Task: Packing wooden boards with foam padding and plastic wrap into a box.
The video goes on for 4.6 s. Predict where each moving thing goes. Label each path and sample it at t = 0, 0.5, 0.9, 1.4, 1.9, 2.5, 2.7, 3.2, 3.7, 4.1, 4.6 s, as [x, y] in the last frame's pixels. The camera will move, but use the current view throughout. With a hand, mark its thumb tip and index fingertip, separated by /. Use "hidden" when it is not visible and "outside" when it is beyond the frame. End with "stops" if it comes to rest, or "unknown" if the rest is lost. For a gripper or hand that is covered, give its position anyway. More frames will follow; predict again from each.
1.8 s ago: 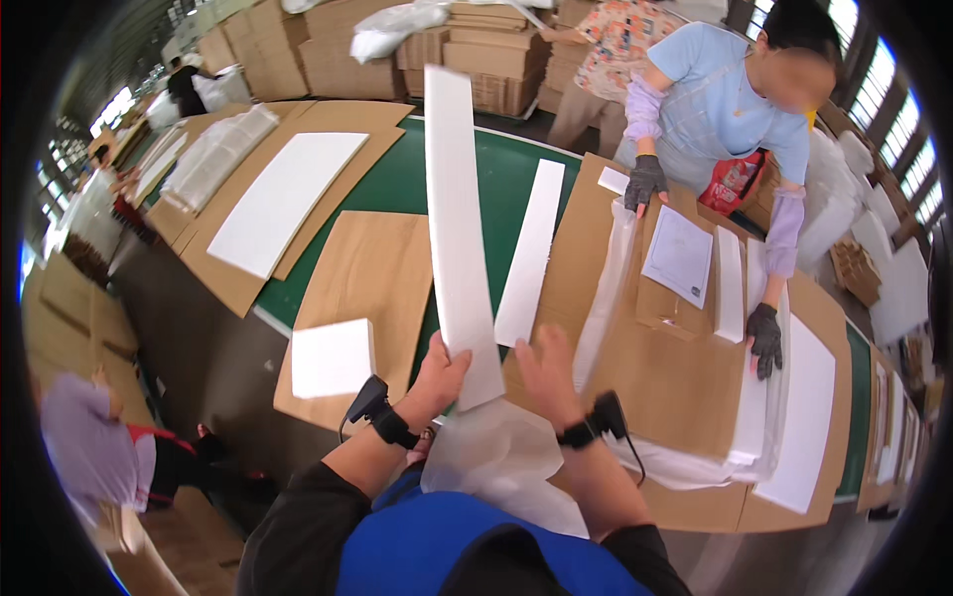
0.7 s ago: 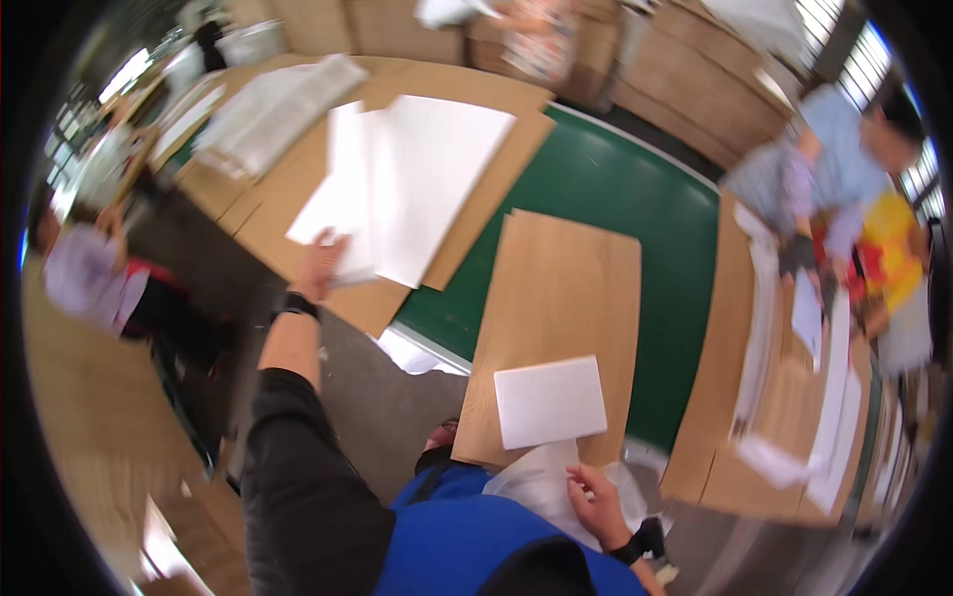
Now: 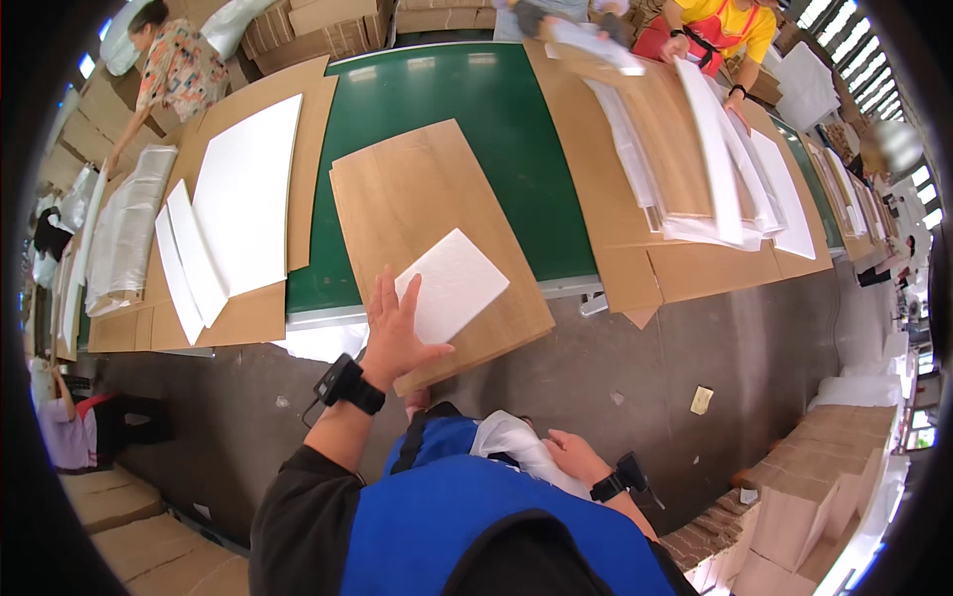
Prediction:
translucent plastic wrap sheet: [521, 450] [557, 393] [557, 393] [647, 354] [726, 340] [632, 37] stops
long white foam strip: [713, 149] [713, 149] [713, 149] [713, 149] [713, 149] [713, 149] [713, 149] [713, 149] [735, 159] [743, 146] [788, 146]
left hand: [445, 345]/[414, 279] [392, 315]/[353, 295] [371, 313]/[342, 293] [578, 372]/[569, 344] [663, 364]/[662, 345] [660, 271]/[647, 249] [689, 241]/[673, 212] [700, 230]/[686, 197] [712, 225]/[709, 198] [710, 211]/[713, 195] [711, 213]/[711, 198]
right hand: [544, 440]/[546, 440] [536, 322]/[547, 301] [553, 276]/[551, 276] [619, 338]/[614, 331] [695, 315]/[693, 310] [734, 257]/[736, 246] [750, 248]/[754, 239] [754, 234]/[757, 224] [725, 224]/[731, 211] [722, 206]/[726, 197] [738, 213]/[741, 209]

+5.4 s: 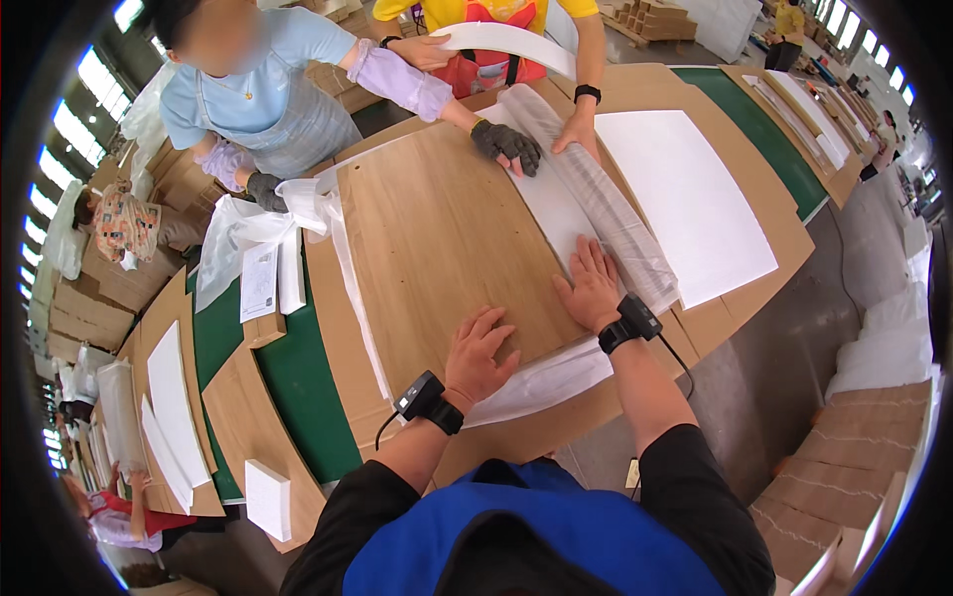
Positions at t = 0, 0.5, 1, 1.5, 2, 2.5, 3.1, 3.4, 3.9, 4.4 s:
long white foam strip: [555, 209] hidden hidden hidden hidden [419, 203] stops
large wooden board: [444, 250] [444, 250] [444, 250] [444, 250] [444, 250] [444, 250] [444, 250] [444, 250] [442, 276] [438, 278]
left hand: [513, 356]/[510, 330] [513, 357]/[512, 333] [514, 355]/[512, 333] [518, 353]/[514, 331] [521, 357]/[507, 318] [517, 357]/[503, 321] [520, 363]/[505, 320] [500, 356]/[478, 315] [406, 330]/[373, 320] [390, 337]/[382, 328]
right hand: [558, 282]/[573, 257] [541, 261]/[553, 236] [563, 309]/[579, 283] [598, 340]/[603, 326] [574, 317]/[586, 287] [571, 331]/[578, 303] [583, 314]/[594, 286] [609, 337]/[625, 310] [545, 311]/[556, 298] [536, 322]/[551, 307]

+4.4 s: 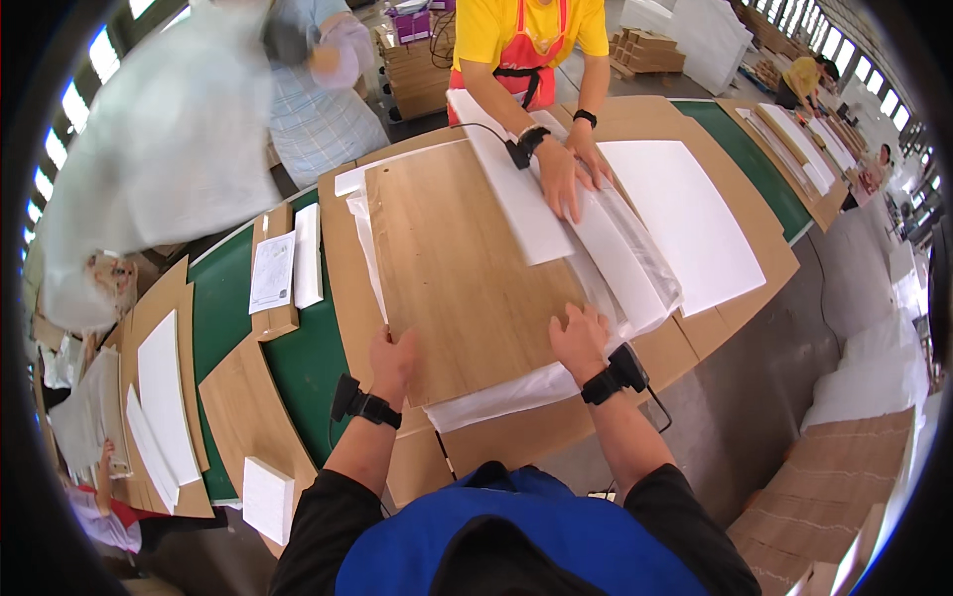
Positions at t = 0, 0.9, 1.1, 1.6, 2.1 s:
left hand: [413, 335]/[402, 328] [419, 352]/[396, 337] [414, 353]/[390, 340] [403, 352]/[384, 346] [411, 350]/[390, 344]
right hand: [555, 323]/[567, 310] [609, 340]/[621, 321] [606, 328]/[613, 311] [604, 329]/[607, 314] [592, 312]/[599, 296]

